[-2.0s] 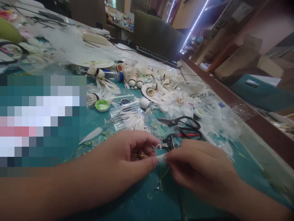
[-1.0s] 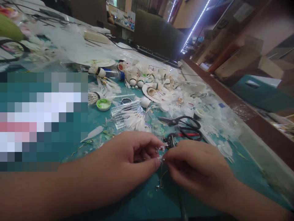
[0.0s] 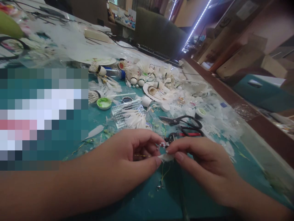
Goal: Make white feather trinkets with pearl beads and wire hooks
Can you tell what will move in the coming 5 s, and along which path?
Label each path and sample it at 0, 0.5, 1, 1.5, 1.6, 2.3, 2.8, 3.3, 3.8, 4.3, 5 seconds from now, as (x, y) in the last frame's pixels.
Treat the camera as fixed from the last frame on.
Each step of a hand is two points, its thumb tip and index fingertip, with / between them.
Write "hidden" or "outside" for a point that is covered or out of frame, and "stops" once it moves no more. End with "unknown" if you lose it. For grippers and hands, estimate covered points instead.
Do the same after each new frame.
white feather on gold wire: (165, 158) (162, 157) (164, 159) (165, 160) (165, 160) (163, 152) (164, 156) (162, 154) (162, 154) (163, 147) (160, 148)
small strip of pearl beads: (163, 144) (162, 141) (164, 144) (164, 146) (164, 146) (160, 140) (161, 143) (159, 143) (158, 141) (159, 136) (157, 138)
left hand: (170, 158)/(169, 151) (169, 158)/(169, 149) (169, 160)/(171, 153) (170, 160)/(171, 153) (169, 159)/(170, 152) (166, 152)/(166, 149) (163, 155)/(166, 149) (159, 155)/(162, 145) (161, 154)/(161, 144) (172, 156)/(162, 141) (168, 158)/(162, 144)
right hand: (177, 152)/(166, 158) (169, 160)/(167, 164) (168, 160)/(175, 172) (173, 164)/(175, 177) (172, 165)/(174, 176) (182, 161)/(181, 172) (188, 163)/(186, 171) (190, 166)/(192, 175) (187, 164)/(198, 171) (169, 172)/(165, 180) (162, 163)/(162, 168)

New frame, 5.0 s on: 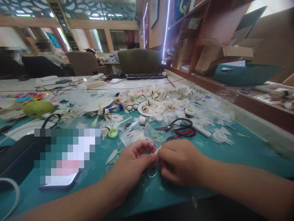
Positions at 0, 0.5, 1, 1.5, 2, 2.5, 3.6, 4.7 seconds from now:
left hand: (162, 156)/(157, 148) (161, 156)/(156, 148) (158, 151)/(152, 145) (159, 152)/(152, 146) (160, 152)/(153, 146) (158, 152)/(152, 146) (158, 154)/(153, 148) (159, 157)/(156, 150)
right hand: (163, 162)/(164, 166) (162, 161)/(164, 168) (162, 158)/(160, 162) (163, 157)/(159, 160) (159, 157)/(163, 161) (159, 155)/(167, 159) (164, 148)/(158, 150) (172, 155)/(173, 164)

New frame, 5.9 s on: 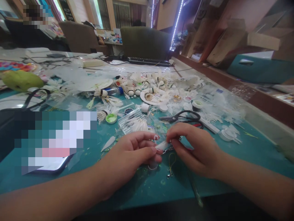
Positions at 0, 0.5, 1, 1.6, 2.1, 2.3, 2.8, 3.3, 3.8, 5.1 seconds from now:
white feather on gold wire: (161, 146) (162, 148) (163, 149) (162, 151) (159, 152) (158, 150) (161, 150) stops
left hand: (163, 149)/(160, 140) (165, 149)/(163, 141) (165, 150)/(165, 144) (166, 154)/(164, 144) (167, 154)/(164, 138) (165, 152)/(161, 135) (163, 149)/(160, 135) (164, 148)/(159, 137) (165, 150)/(161, 138) (172, 161)/(163, 142)
right hand: (174, 142)/(167, 142) (168, 143)/(161, 139) (172, 144)/(158, 144) (168, 143)/(162, 140) (162, 147)/(160, 134) (162, 146)/(162, 127) (166, 146)/(163, 131) (168, 147)/(161, 135) (170, 151)/(156, 137) (168, 153)/(160, 121)

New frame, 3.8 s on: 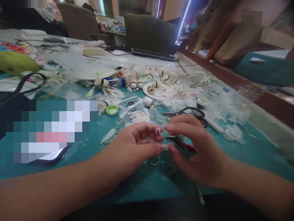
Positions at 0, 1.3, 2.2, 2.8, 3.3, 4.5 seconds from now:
white feather on gold wire: (165, 147) (166, 147) (166, 144) (165, 146) (167, 149) (175, 166)
small strip of pearl beads: (158, 131) (163, 132) (156, 128) (157, 130) (158, 131) (170, 134)
left hand: (169, 146)/(165, 133) (177, 158)/(168, 137) (170, 144)/(161, 133) (171, 154)/(163, 134) (170, 149)/(164, 136) (176, 165)/(176, 139)
right hand: (174, 147)/(163, 131) (171, 149)/(167, 114) (170, 148)/(167, 115) (169, 145)/(162, 126) (169, 142)/(162, 127) (175, 134)/(172, 136)

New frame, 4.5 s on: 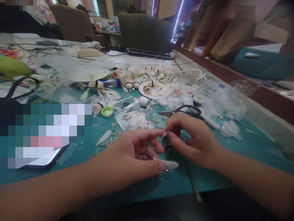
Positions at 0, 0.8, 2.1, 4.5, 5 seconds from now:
white feather on gold wire: (170, 165) (169, 156) (158, 155) (155, 149) (155, 149)
small strip of pearl beads: (165, 134) (166, 131) (166, 133) (163, 142) (163, 143)
left hand: (171, 165)/(171, 138) (165, 158)/(163, 161) (153, 151)/(160, 155) (151, 150)/(163, 145) unknown
right hand: (170, 133)/(167, 136) (170, 128)/(169, 130) (170, 131)/(168, 133) (167, 140)/(163, 143) (168, 139)/(165, 144)

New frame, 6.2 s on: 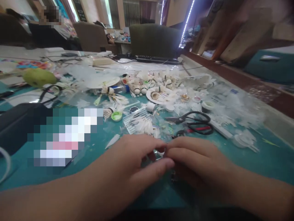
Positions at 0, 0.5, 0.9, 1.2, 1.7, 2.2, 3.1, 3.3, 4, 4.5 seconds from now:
small strip of pearl beads: hidden hidden (168, 152) (170, 156) hidden hidden (169, 157) (168, 158) (168, 159) (183, 146)
left hand: (174, 166)/(173, 169) (171, 159)/(170, 167) (168, 156)/(171, 170) (168, 158)/(170, 175) (174, 157)/(170, 170) (171, 157)/(170, 171) (168, 150)/(168, 159) (168, 150)/(172, 154) (169, 145)/(169, 159) (187, 134)/(185, 150)
right hand: (171, 162)/(166, 165) (173, 152)/(165, 153) (172, 155)/(168, 153) (174, 157)/(172, 161) (173, 153)/(172, 159) (175, 158)/(172, 160) (175, 140)/(171, 138) (175, 146)/(170, 140) (183, 126)/(172, 122) (193, 129)/(183, 137)

